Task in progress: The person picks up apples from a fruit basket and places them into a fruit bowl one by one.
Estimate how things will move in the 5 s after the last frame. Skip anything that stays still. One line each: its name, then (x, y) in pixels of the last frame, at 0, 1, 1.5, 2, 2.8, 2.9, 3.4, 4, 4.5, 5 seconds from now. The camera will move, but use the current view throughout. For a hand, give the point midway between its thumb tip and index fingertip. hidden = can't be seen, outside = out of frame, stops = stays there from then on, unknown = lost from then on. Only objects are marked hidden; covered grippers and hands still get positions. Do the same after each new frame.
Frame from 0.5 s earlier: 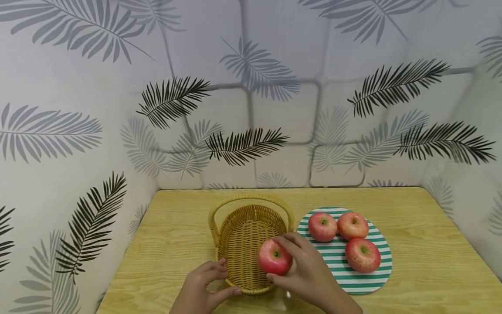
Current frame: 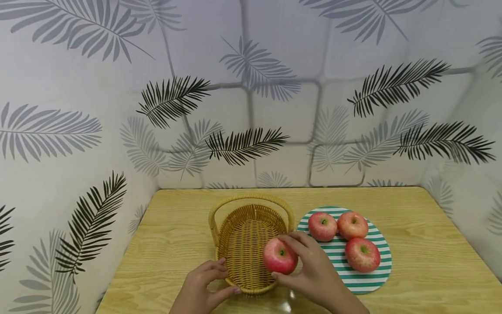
red apple: (281, 256) (300, 254) (316, 249) (322, 250) (325, 251) stops
right hand: (273, 249) (292, 247) (307, 242) (312, 243) (315, 244) stops

